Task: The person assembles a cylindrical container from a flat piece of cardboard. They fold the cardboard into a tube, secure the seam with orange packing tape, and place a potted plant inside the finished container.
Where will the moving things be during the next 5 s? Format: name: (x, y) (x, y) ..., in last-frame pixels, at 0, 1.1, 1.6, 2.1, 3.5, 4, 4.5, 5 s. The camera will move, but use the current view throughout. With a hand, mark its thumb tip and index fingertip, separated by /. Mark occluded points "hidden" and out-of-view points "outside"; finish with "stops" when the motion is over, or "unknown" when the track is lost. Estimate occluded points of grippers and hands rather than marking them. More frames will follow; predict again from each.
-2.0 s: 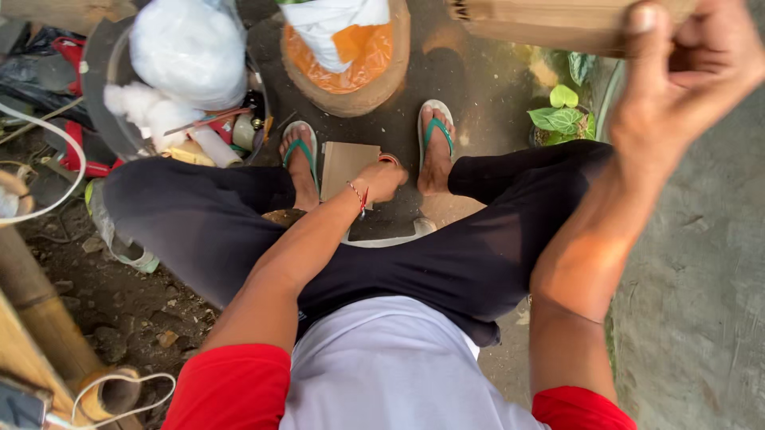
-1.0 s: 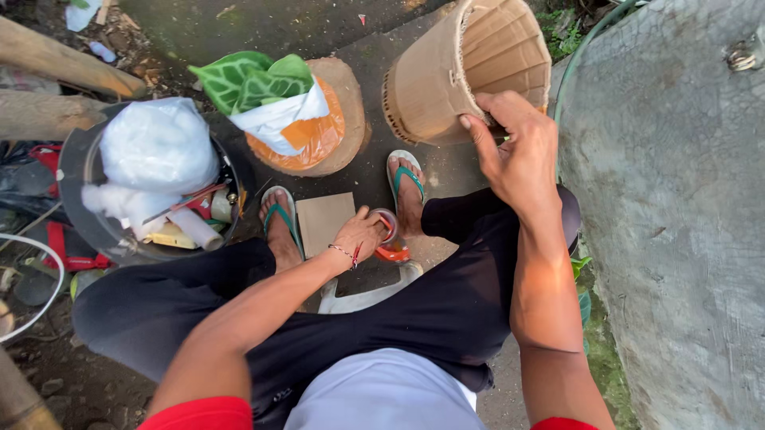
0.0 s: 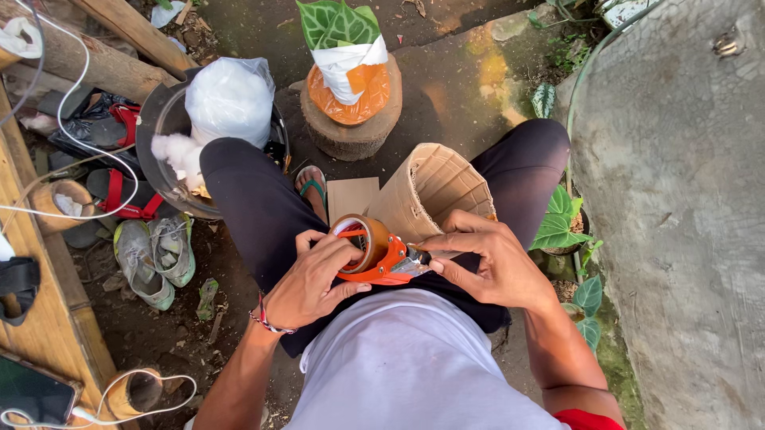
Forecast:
cardboard tube: (433, 197) (418, 191) (436, 183) (419, 187) (509, 135) (494, 136) (484, 137) (493, 146)
orange tape dispenser: (377, 251) (343, 291) (361, 288) (373, 300) (443, 252) (467, 259) stops
left hand: (368, 291)/(358, 259) (370, 314)/(342, 258) (393, 289)/(388, 274) (381, 282)/(374, 275) (440, 284)/(433, 274) (475, 227)/(470, 220) (471, 188)/(463, 179) (483, 229)/(474, 211)
right hand: (435, 264)/(426, 245) (416, 287)/(403, 272) (447, 297)/(420, 274) (442, 270)/(396, 241) (492, 211)/(497, 180) (502, 222)/(484, 203) (477, 227)/(500, 232) (486, 251)/(492, 248)

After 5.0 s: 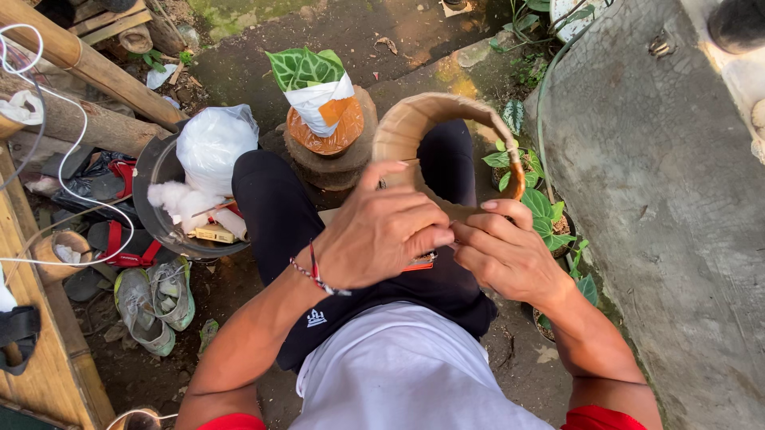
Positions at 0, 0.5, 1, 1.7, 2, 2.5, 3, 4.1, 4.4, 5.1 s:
cardboard tube: (446, 155) (466, 165) (467, 170) (472, 168) (481, 157) (552, 128) (553, 169) (506, 140) (470, 164) (436, 180)
orange tape dispenser: (417, 259) (417, 259) (402, 226) (417, 236) (428, 235) (387, 216) (391, 229) (334, 302) (322, 300) (318, 314)
left hand: (443, 230)/(436, 215) (409, 261)/(397, 188) (420, 265)/(387, 224) (414, 246)/(400, 222) (423, 244)/(410, 216) (385, 221)/(372, 188) (388, 232)/(380, 200) (343, 330)/(344, 278) (346, 337)/(337, 294) (349, 274)/(327, 242)
right hand: (455, 253)/(457, 247) (464, 243)/(475, 235) (470, 237)/(473, 198) (474, 243)/(469, 210) (474, 201)/(498, 215) (599, 170)/(642, 219) (606, 190)/(637, 235) (561, 182)/(546, 205) (531, 196)/(515, 209) (493, 224)/(479, 220)

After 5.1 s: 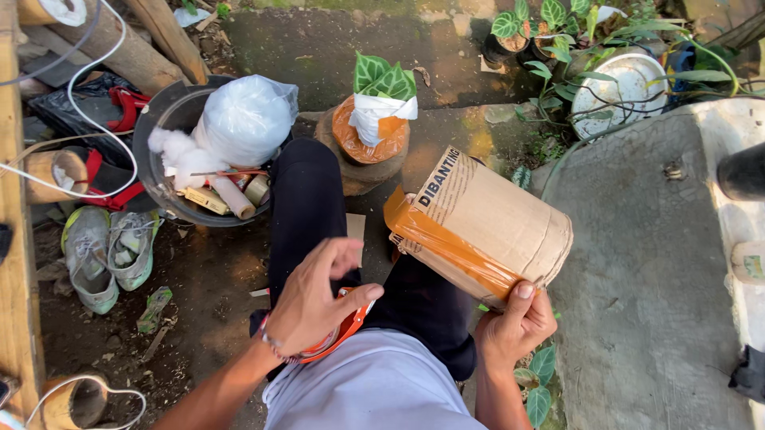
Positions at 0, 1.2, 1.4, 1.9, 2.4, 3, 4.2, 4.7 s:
cardboard tube: (480, 227) (409, 228) (391, 225) (394, 225) (386, 228) (403, 202) (440, 236) (390, 283)
orange tape dispenser: (338, 325) (327, 339) (327, 339) (327, 339) (327, 339) (327, 339) (313, 312) (289, 327)
left hand: (382, 293)/(360, 253) (397, 291)/(386, 280) (397, 289)/(375, 262) (395, 290)/(375, 251) (405, 293)/(389, 274) (360, 219)/(367, 214) (305, 341)/(299, 320) (268, 371)/(253, 340)
right hand: (528, 286)/(509, 276) (413, 316)/(439, 289) (400, 317)/(408, 312) (396, 290)/(393, 268) (405, 308)/(408, 274) (396, 272)/(426, 212) (509, 237)/(498, 253) (459, 281)/(457, 302)

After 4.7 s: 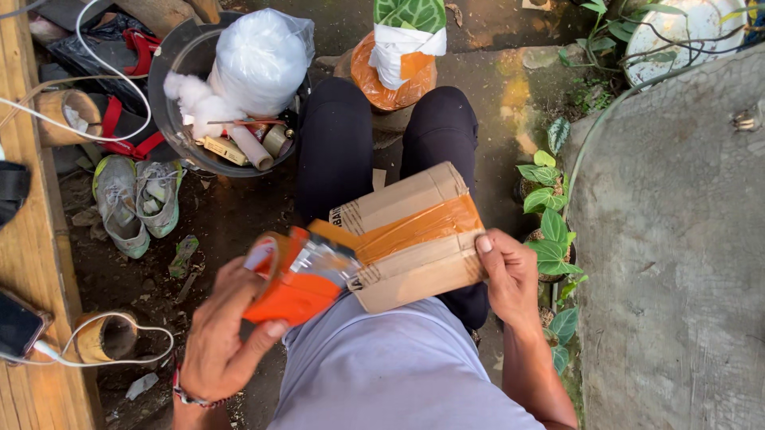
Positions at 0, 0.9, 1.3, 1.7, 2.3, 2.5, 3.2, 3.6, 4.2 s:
cardboard tube: (409, 236) (411, 225) (411, 225) (410, 224) (395, 215) (395, 208) (506, 188) (526, 200) (520, 142)
orange tape dispenser: (301, 275) (390, 329) (390, 286) (383, 289) (373, 273) (374, 278) (374, 182) (378, 175) (376, 209)
left hand: (281, 317)/(267, 287) (362, 374)/(339, 343) (380, 316)/(351, 302) (375, 317)/(341, 310) (368, 303)/(348, 285) (358, 307)/(335, 289) (366, 195)/(355, 191) (384, 191)/(373, 184) (488, 284)/(484, 204)
right hand: (482, 236)/(478, 258) (483, 296)/(476, 298) (510, 233)/(503, 233) (471, 241)/(464, 231) (456, 255)/(446, 266) (474, 245)/(463, 255) (557, 261)/(555, 279) (581, 243)/(566, 243) (526, 225)/(511, 239)

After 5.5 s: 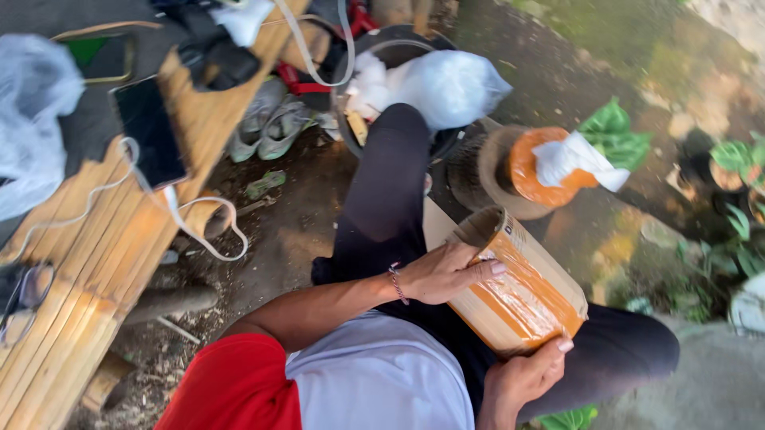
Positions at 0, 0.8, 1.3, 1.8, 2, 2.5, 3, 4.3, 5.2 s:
cardboard tube: (516, 282) (498, 271) (495, 267) (498, 265) (503, 262) (511, 251) (532, 254) (499, 276) (582, 96)
left hand: (504, 266)/(510, 256) (209, 113)/(106, 68) (184, 128)/(91, 80) (215, 122)/(82, 71) (362, 202)/(323, 153) (462, 301)/(465, 241) (454, 320)/(471, 194) (457, 335)/(473, 224) (558, 166)/(567, 44)
right hand: (570, 344)/(547, 314) (559, 311)/(538, 288) (554, 302)/(538, 277) (556, 298)/(546, 275) (556, 296)/(551, 273) (553, 292)/(562, 272) (549, 287)/(568, 267) (528, 315)/(560, 264) (579, 203)/(615, 168)

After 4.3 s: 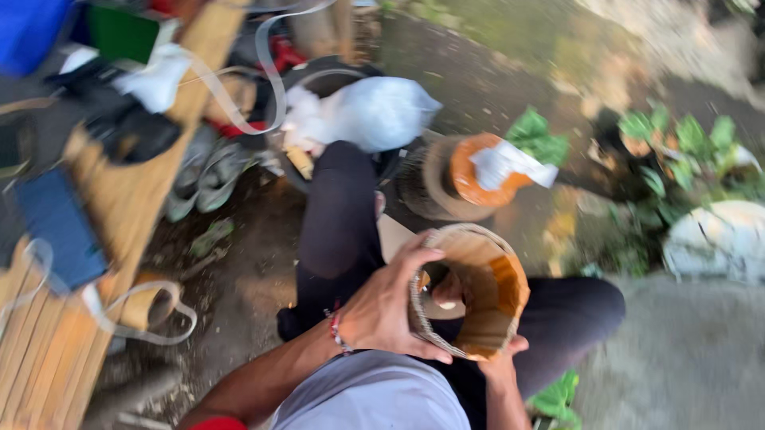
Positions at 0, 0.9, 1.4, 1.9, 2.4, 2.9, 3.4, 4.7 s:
cardboard tube: (469, 291) (505, 107) (522, 127) (524, 137) (514, 150) (512, 154) (508, 154) (516, 137)
wrapped potted plant: (502, 164) (502, 164) (502, 164) (502, 164) (502, 164) (502, 164) (502, 164) (515, 133)
left hand: (442, 363)/(434, 251) (499, 177)/(483, 68) (510, 180)/(509, 81) (515, 186)/(518, 95) (508, 190)/(524, 101) (488, 208)/(503, 110) (486, 209)/(503, 128) (499, 203)/(507, 136)
right hand: (502, 324)/(520, 263) (523, 199)/(546, 162) (514, 184)/(518, 168) (505, 206)/(520, 179) (499, 220)/(530, 184) (492, 214)/(532, 151) (478, 200)/(495, 159) (491, 201)/(515, 156)

